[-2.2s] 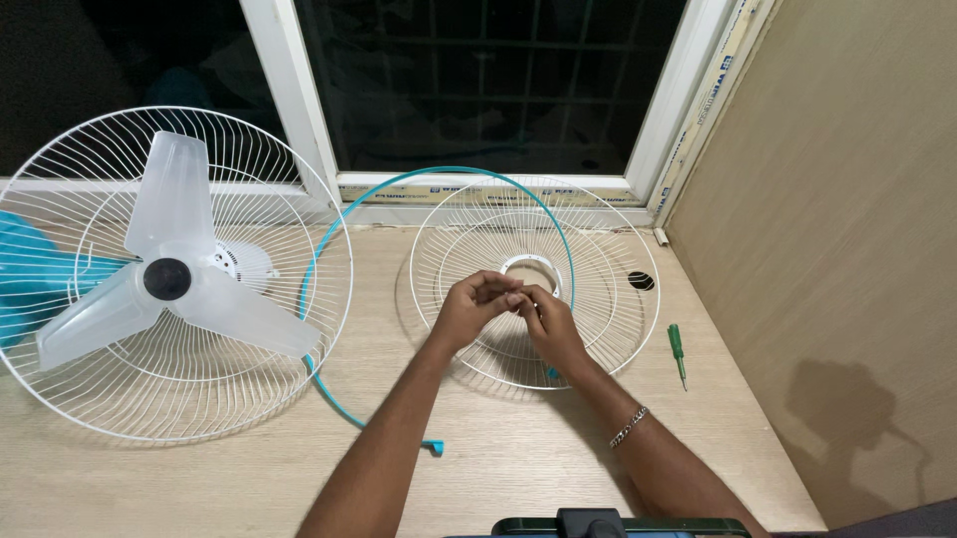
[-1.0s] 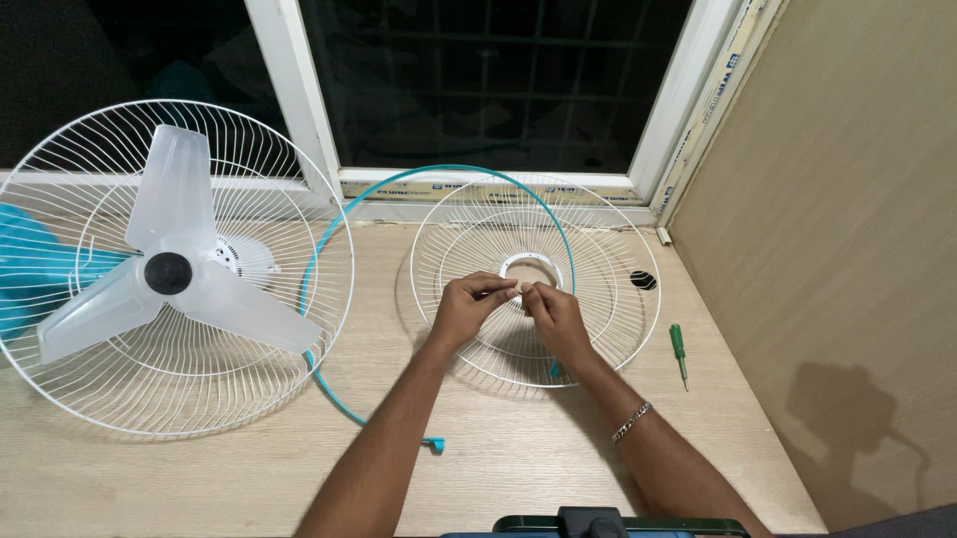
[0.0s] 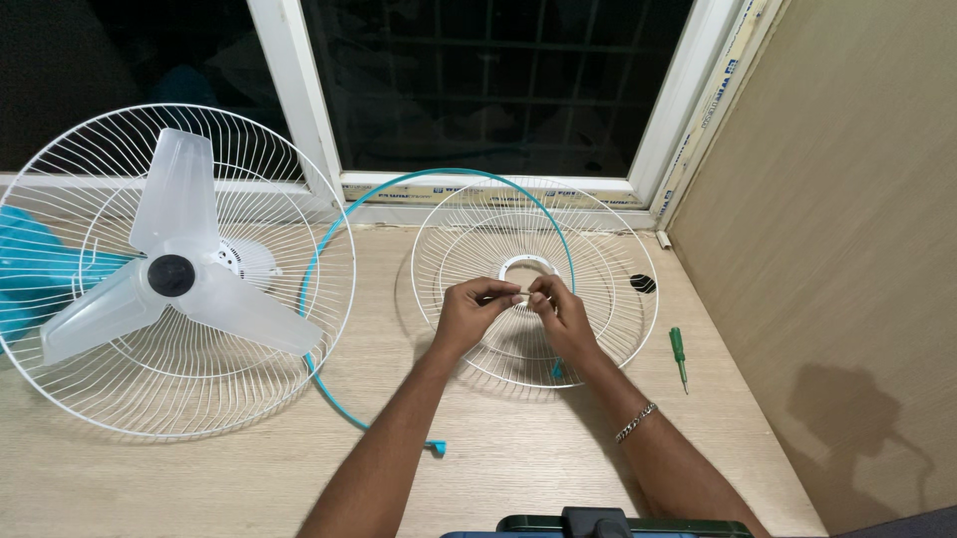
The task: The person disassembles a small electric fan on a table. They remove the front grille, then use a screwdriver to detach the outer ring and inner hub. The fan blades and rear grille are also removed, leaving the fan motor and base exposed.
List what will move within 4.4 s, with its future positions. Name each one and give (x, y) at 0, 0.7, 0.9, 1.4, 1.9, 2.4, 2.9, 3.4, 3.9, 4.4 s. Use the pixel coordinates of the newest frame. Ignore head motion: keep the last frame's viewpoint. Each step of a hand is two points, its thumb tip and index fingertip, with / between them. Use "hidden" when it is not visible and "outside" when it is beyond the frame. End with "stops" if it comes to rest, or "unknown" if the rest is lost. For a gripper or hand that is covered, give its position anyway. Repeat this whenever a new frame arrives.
small metal screw: (525, 294) (524, 296) (522, 297) (526, 301) (527, 300) (527, 296) (525, 299) (526, 299) (690, 256) (681, 303)
left hand: (516, 300)/(516, 290) (517, 302)/(517, 292) (517, 302)/(516, 293) (520, 307)/(521, 299) (521, 304)/(521, 297) (521, 303)/(520, 296) (524, 307)/(521, 279) (525, 307)/(524, 279) (557, 344)/(558, 321) (570, 339)/(573, 317)
right hand: (536, 293)/(531, 299) (535, 292)/(529, 299) (533, 296)/(528, 302) (534, 292)/(529, 302) (539, 287)/(532, 311) (537, 293)/(536, 302) (535, 295)/(530, 306) (534, 293)/(534, 316) (692, 260)/(693, 256) (684, 303)/(686, 297)

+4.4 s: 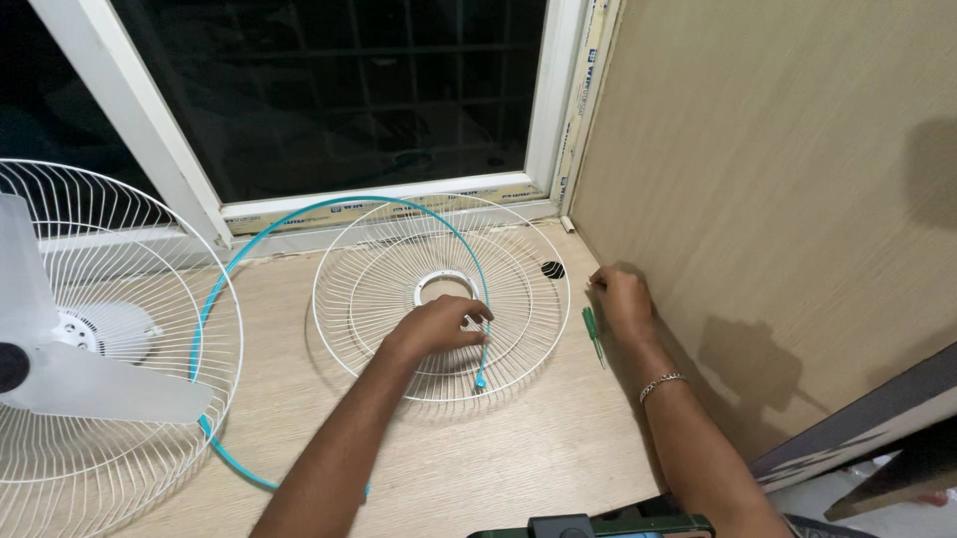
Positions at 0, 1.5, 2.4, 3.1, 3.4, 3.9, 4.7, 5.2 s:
teal plastic rim ring: (341, 336) (357, 332) (429, 284) (411, 291) (393, 302) (367, 322) (453, 80) (293, 120)
white wire front grille: (444, 297) (444, 297) (444, 297) (438, 301) (416, 295) (399, 305) (499, 86) (398, 132)
teal fan body with rear grille: (45, 341) (45, 341) (45, 341) (45, 341) (45, 341) outside (111, 324) (343, 274)
translucent three-blade fan propeller: (18, 363) (18, 363) (18, 363) (18, 363) (18, 363) (3, 364) (195, 306) (417, 265)
round black blade cap: (9, 366) (9, 366) (9, 366) (9, 366) (9, 366) outside (189, 308) (414, 267)
left hand: (488, 343)/(489, 320) (279, 344)/(233, 330) (315, 317)/(307, 297) (395, 363)/(375, 340) (344, 331)/(303, 294) (251, 367)/(218, 323) (370, 330)/(367, 292) (522, 369)/(512, 350)
right hand: (593, 286)/(595, 280) (507, 279)/(500, 267) (546, 274)/(554, 275) (505, 395)/(497, 355) (478, 392)/(481, 367) (475, 384)/(479, 366) (593, 240)/(640, 227) (501, 249)/(528, 221)

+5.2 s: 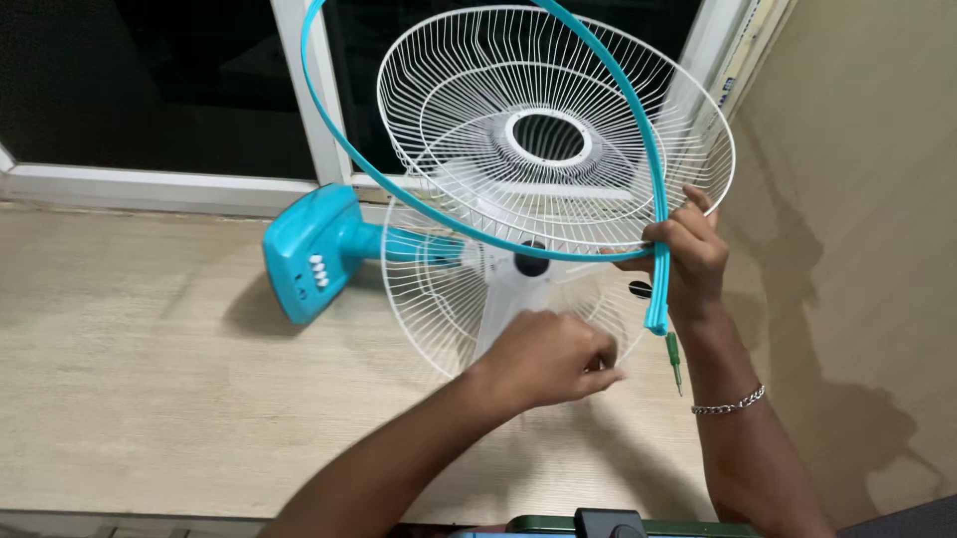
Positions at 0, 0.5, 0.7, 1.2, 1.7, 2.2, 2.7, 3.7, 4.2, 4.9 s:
teal plastic rim ring: (481, 112) (358, 179) (316, 172) (114, 215) (38, 313) (57, 310) (58, 333) (64, 313) (120, 313) (120, 313)
white wire front grille: (549, 138) (428, 172) (390, 180) (159, 200) (134, 307) (162, 287) (170, 289) stops
round black blade cap: (531, 259) (528, 266) (527, 269) (524, 277) (524, 277) (524, 277) (524, 277) (524, 277) (524, 277) (537, 272)
left hand: (610, 375)/(602, 356) (463, 290)/(508, 247) (412, 290)/(430, 267) (209, 281)/(225, 276) (191, 339)/(203, 328) (242, 349)/(229, 323) (235, 335)/(199, 310) (10, 390)/outside (198, 273)/(176, 259) (400, 246)/(396, 217)
right hand: (613, 260)/(646, 240) (511, 286)/(531, 270) (472, 286)/(483, 266) (373, 276)/(364, 208) (355, 300)/(361, 264) (364, 302)/(376, 275) (375, 302)/(388, 278) (403, 292)/(418, 278) (514, 263)/(529, 260) (648, 284)/(677, 263)

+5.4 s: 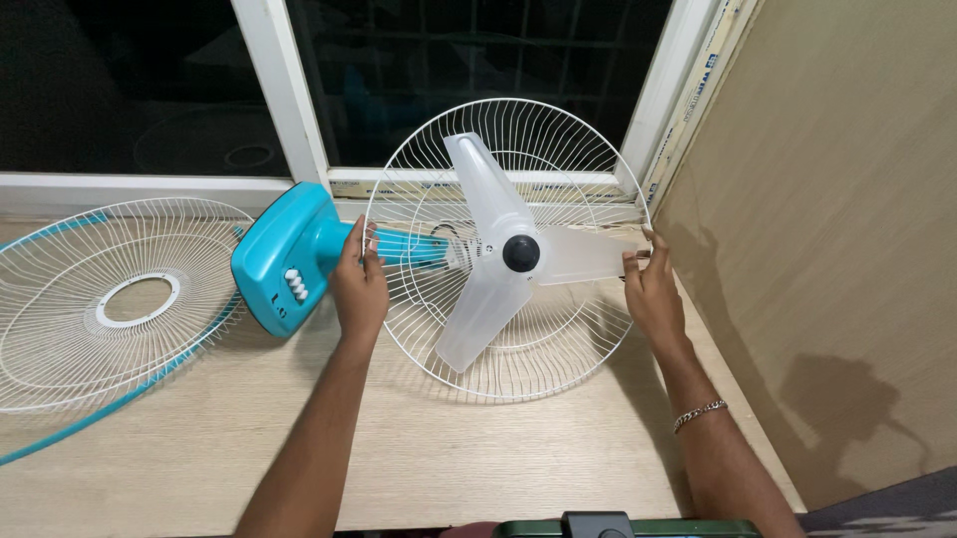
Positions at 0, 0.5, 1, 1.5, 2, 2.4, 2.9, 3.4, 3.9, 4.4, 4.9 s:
left hand: (372, 246)/(362, 216) (428, 259)/(414, 223) (536, 282)/(517, 247) (546, 274)/(501, 269) (544, 265)/(504, 264) (526, 272)/(518, 250) (504, 276)/(475, 215) (488, 282)/(473, 257) (487, 287)/(469, 274) stops
right hand: (629, 253)/(648, 231) (616, 246)/(640, 233) (555, 242)/(581, 216) (541, 279)/(589, 231) (539, 329)/(569, 251) (576, 261)/(605, 207) (540, 259)/(529, 231) (515, 291)/(532, 261) (517, 289)/(532, 252) (516, 284)/(535, 260) (520, 287)/(538, 257)

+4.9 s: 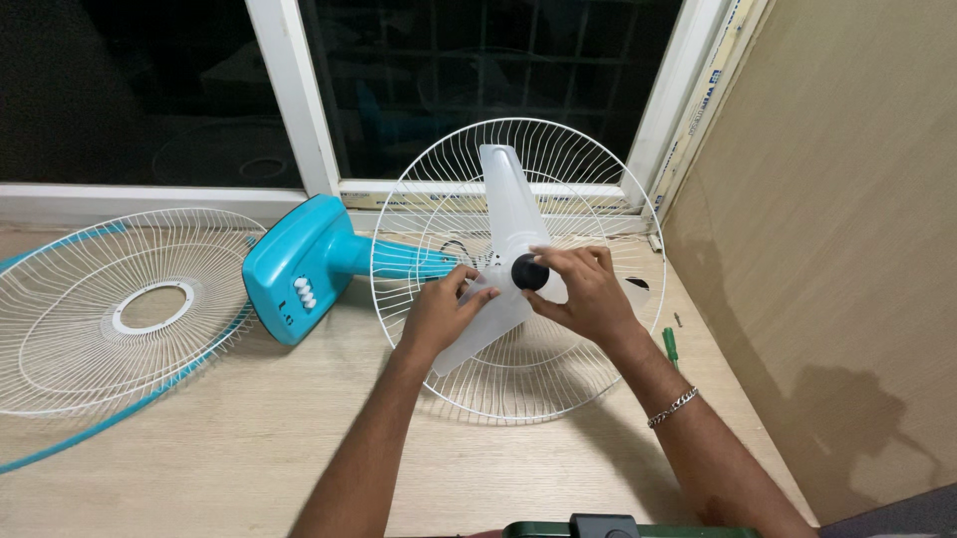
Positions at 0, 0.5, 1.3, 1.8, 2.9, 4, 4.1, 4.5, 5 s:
round black blade cap: (529, 272) (520, 285) (567, 473) (567, 473) (550, 295) (181, 247) (161, 277) (158, 345) (159, 340)
left hand: (496, 292)/(478, 280) (496, 293)/(478, 280) (504, 300)/(500, 286) (503, 301)/(499, 288) (551, 319)/(542, 274) (172, 246)/(162, 242) (152, 270)/(141, 269) (149, 343)/(136, 334) (181, 290)/(167, 277)
right hand: (529, 293)/(548, 263) (528, 297)/(554, 264) (512, 457)/(491, 416) (522, 487)/(495, 455) (544, 256)/(569, 279) (460, 242)/(483, 234) (460, 239)/(484, 230) (396, 265)/(419, 247) (445, 235)/(469, 217)

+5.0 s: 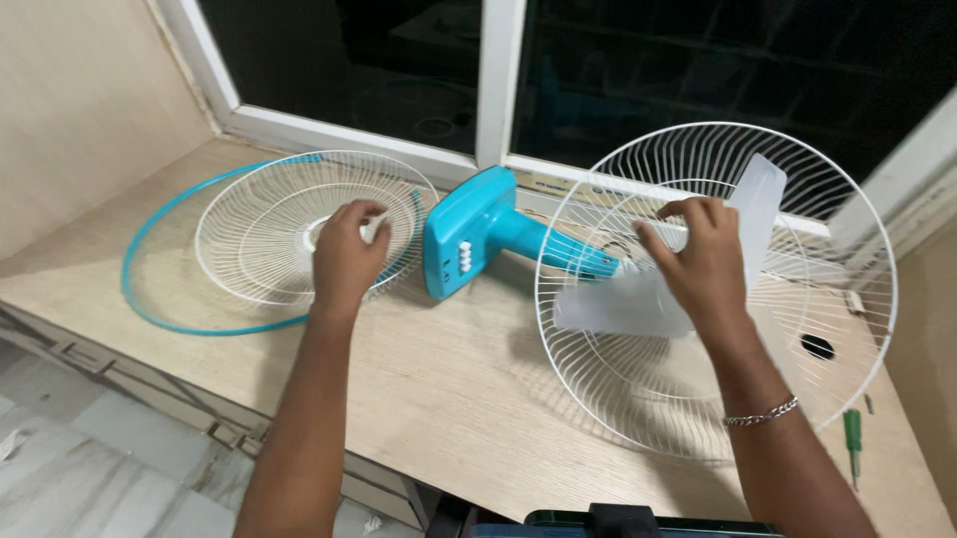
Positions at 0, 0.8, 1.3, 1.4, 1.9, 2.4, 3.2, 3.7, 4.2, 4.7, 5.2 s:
translucent three-blade fan propeller: (707, 303) (707, 303) (710, 297) (710, 295) (718, 292) (666, 212) (476, 173) (321, 167) (310, 223) (336, 222) (336, 222)
left hand: (391, 223)/(384, 209) (703, 295)/(690, 232) (707, 301)/(693, 276) (706, 299)/(693, 275) (715, 296)/(694, 272) (653, 222)/(650, 211) (332, 196)/(368, 189) (260, 256)/(252, 242) (297, 260)/(265, 247) (470, 239)/(458, 216) (558, 249)/(556, 227)
right hand: (634, 233)/(663, 220) (740, 292)/(776, 276) (715, 301)/(731, 300) (716, 300)/(725, 305) (724, 299)/(737, 310) (711, 265)/(773, 240) (569, 254)/(559, 247) (536, 240)/(549, 230) (579, 240)/(587, 242) (665, 243)/(672, 242) (696, 312)/(700, 287)

